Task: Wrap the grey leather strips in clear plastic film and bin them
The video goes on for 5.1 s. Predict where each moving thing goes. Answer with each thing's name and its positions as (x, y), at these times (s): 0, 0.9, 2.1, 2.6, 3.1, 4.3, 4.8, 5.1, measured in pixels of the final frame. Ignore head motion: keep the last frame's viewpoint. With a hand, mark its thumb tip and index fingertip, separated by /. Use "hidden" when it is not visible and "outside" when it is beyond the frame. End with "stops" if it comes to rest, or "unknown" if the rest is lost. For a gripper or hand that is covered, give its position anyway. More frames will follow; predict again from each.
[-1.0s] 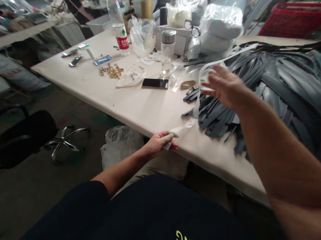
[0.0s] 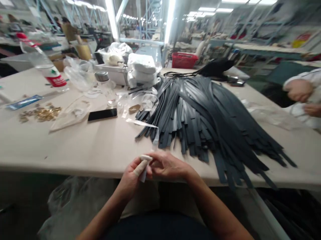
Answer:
clear plastic film sleeve: (156, 140) (150, 148) (147, 146) (118, 154) (77, 166) (156, 161) (154, 166) (151, 176)
bunch of grey leather strips: hidden hidden hidden (218, 110) (220, 101) (163, 184) (164, 189) (165, 194)
left hand: (148, 161)/(152, 160) (155, 171)/(154, 180) (115, 149)/(114, 149) unknown
right hand: (153, 169)/(141, 158) (156, 138)/(149, 134) (184, 94)/(185, 96) (210, 107)/(211, 106) (212, 103)/(215, 103) unknown

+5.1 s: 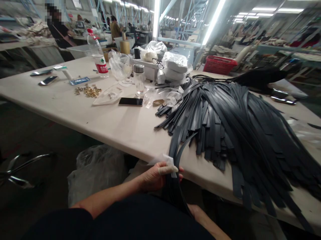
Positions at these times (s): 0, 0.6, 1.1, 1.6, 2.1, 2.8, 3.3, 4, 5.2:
clear plastic film sleeve: (165, 161) (178, 182) (169, 174) (168, 159) (166, 167) (165, 169) (165, 167) (146, 158) (139, 162)
bunch of grey leather strips: (175, 180) (186, 172) (199, 171) (187, 170) (183, 173) (185, 174) (185, 174) (195, 173) (174, 169)
grey leather strip: hidden hidden hidden hidden hidden hidden hidden (169, 176) (159, 175)
left hand: (175, 168)/(180, 169) (189, 197)/(190, 200) (185, 193)/(184, 191) (179, 172)/(179, 173) (176, 186)/(178, 182) (178, 183)/(178, 181) (177, 181)/(175, 179) (153, 158)/(152, 161) (147, 165)/(147, 168)

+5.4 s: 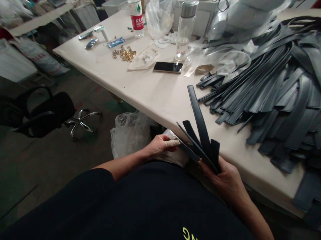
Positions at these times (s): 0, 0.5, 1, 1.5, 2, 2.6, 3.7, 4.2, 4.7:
clear plastic film sleeve: (171, 136) (166, 137) (163, 133) (158, 132) (164, 135) (172, 136) (178, 139) (182, 144) (167, 152)
bunch of grey leather strips: (207, 148) (191, 139) (190, 137) (198, 142) (204, 142) (201, 138) (232, 135) (213, 141) (279, 168)
grey leather strip: (190, 152) (177, 144) (175, 142) (179, 145) (182, 145) (186, 147) (193, 152) (186, 149) (164, 149)
left hand: (182, 143)/(179, 145) (180, 148)/(180, 149) (182, 148)/(181, 146) (180, 145)/(178, 144) (180, 143)/(177, 143) (188, 147)/(183, 145) (192, 149)/(187, 148) (185, 147)/(192, 146) (121, 97)/(125, 93)
right hand: (199, 161)/(199, 158) (187, 155)/(189, 153) (189, 155)/(190, 153) (191, 155)/(191, 154) (193, 154)/(194, 154) (195, 153)/(195, 151) (208, 151)/(205, 149) (199, 159)/(196, 158) (250, 172)/(239, 168)

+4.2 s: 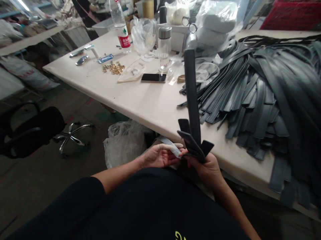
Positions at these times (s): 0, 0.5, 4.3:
clear plastic film sleeve: (170, 145) (155, 153) hidden
bunch of grey leather strips: (195, 139) (246, 155) hidden
grey leather strip: (173, 149) (153, 151) hidden
left hand: (172, 147)/(179, 146) (111, 107)/(114, 103) (194, 176)/(191, 173)
right hand: (185, 156)/(183, 157) (227, 162)/(219, 161) unknown

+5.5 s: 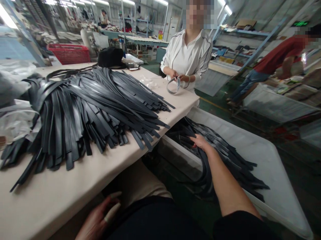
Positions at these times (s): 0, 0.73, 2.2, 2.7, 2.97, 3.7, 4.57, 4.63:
bunch of grey leather strips: (205, 163) (120, 166) hidden hidden hidden (117, 138) (98, 188) (96, 188)
left hand: (118, 205)/(121, 195) (104, 201)/(105, 185) outside outside outside outside/(51, 235) (43, 216)/(61, 210) (43, 217)/(61, 210)
right hand: (189, 135)/(189, 137) (122, 177)/(122, 182) unknown

